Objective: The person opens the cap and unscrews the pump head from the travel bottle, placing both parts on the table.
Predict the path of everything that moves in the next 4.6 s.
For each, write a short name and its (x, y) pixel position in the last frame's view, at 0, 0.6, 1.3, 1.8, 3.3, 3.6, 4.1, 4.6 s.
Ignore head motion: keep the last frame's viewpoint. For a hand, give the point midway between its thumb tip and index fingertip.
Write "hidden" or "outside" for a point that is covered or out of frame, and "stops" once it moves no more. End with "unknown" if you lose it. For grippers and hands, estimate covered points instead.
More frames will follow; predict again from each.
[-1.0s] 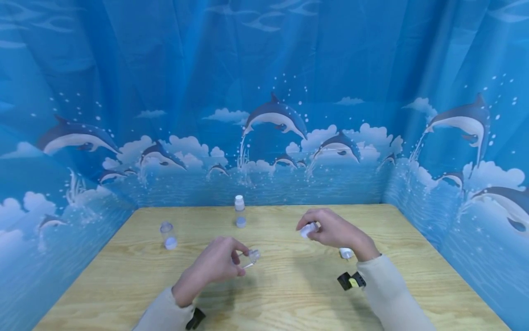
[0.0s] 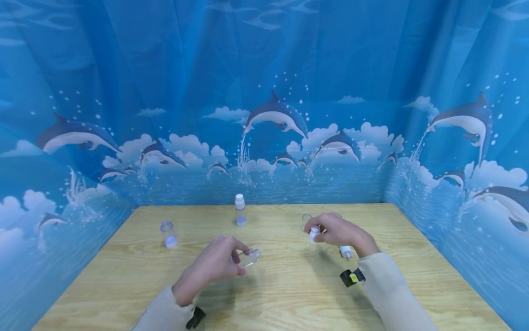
white pump head: (315, 234) (318, 236) (316, 242) (315, 244) (314, 249) stops
right hand: (308, 236) (308, 234) (308, 243) (307, 244) stops

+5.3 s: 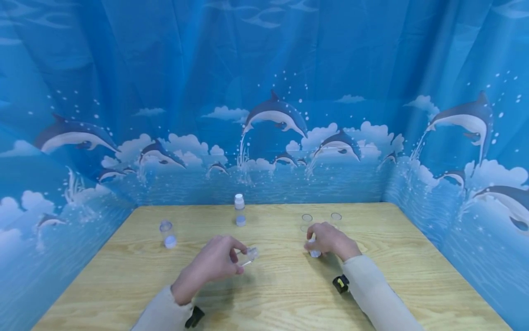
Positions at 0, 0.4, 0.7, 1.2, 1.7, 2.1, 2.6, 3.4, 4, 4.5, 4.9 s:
clear travel bottle body: (246, 257) (233, 245) (212, 231) (200, 234) (195, 234) stops
clear travel bottle body: (240, 215) (240, 215) (240, 215) (240, 215) (240, 215) (240, 215) (240, 215) (240, 215) (242, 215) (244, 222) (249, 238)
clear plastic cap: (238, 198) (238, 198) (238, 198) (238, 198) (238, 198) (238, 198) (238, 198) (238, 198) (241, 198) (255, 206) (268, 225)
white pump head: (239, 201) (239, 201) (239, 201) (239, 201) (239, 201) (239, 201) (239, 201) (239, 201) (241, 201) (253, 209) (265, 228)
left hand: (245, 265) (232, 250) (215, 237) (198, 231) (192, 233) (190, 232) (212, 213) (236, 213) (242, 217) (245, 227) (248, 245)
right hand: (306, 245) (306, 235) (305, 234) (306, 232) (306, 233) (307, 235) (304, 228) (306, 223) unknown

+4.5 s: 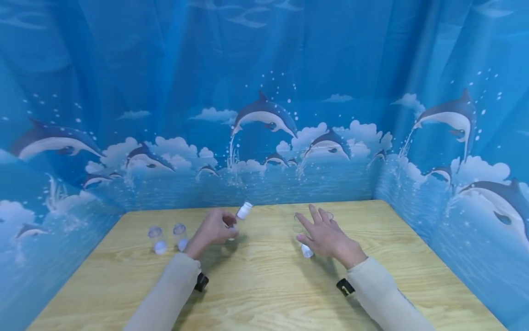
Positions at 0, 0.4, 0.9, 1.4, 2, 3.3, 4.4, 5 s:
clear travel bottle body: (235, 225) (239, 241) (240, 260) (242, 272) (244, 277) (245, 278) (246, 277) (248, 274)
clear plastic cap: (246, 209) (259, 228) (261, 247) (265, 261) (266, 268) (267, 270) (267, 269) (272, 263)
white pump head: (244, 211) (255, 230) (258, 249) (261, 263) (262, 269) (263, 271) (263, 270) (265, 266)
left hand: (236, 229) (239, 248) (240, 266) (242, 278) (243, 284) (245, 285) (246, 283) (245, 280)
right hand: (297, 225) (296, 230) (289, 241) (278, 254) (266, 265) (262, 277) (262, 273) (266, 267)

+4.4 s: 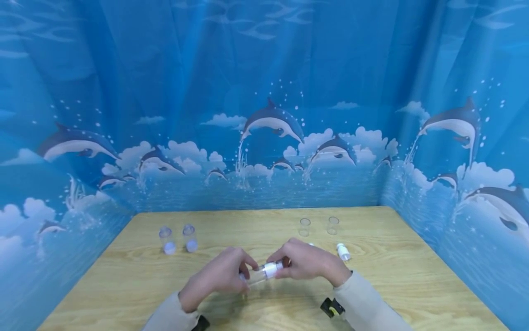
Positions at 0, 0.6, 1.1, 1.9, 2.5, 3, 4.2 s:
clear travel bottle body: (254, 277) (255, 274) (242, 265) stops
clear plastic cap: (274, 269) (279, 263) (292, 248) (294, 246) (294, 243) (294, 243) (289, 226)
white pump head: (270, 270) (273, 266) (259, 256) stops
left hand: (253, 284) (252, 280) (241, 271) stops
right hand: (269, 273) (273, 268) (292, 248) (294, 246) (293, 244) (293, 243) (285, 229)

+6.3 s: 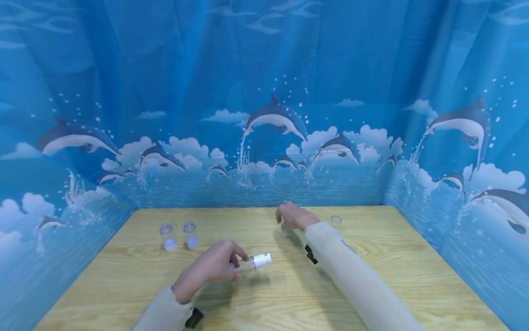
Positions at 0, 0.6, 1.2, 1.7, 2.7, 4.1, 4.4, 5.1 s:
right hand: (279, 227) (277, 227) (276, 226) (274, 226) (274, 221) (266, 241) (266, 245) (266, 255)

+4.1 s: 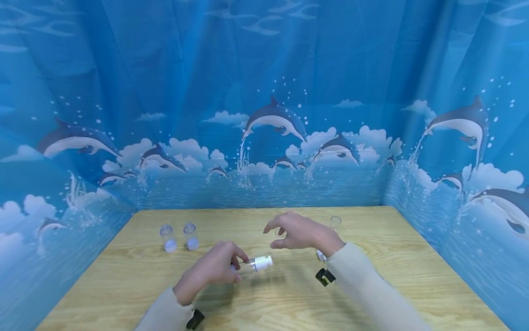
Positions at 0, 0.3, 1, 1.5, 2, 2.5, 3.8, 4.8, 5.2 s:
right hand: (266, 241) (266, 245) (266, 256) (265, 256) (264, 260) (264, 260) (259, 270) (260, 268) (255, 260)

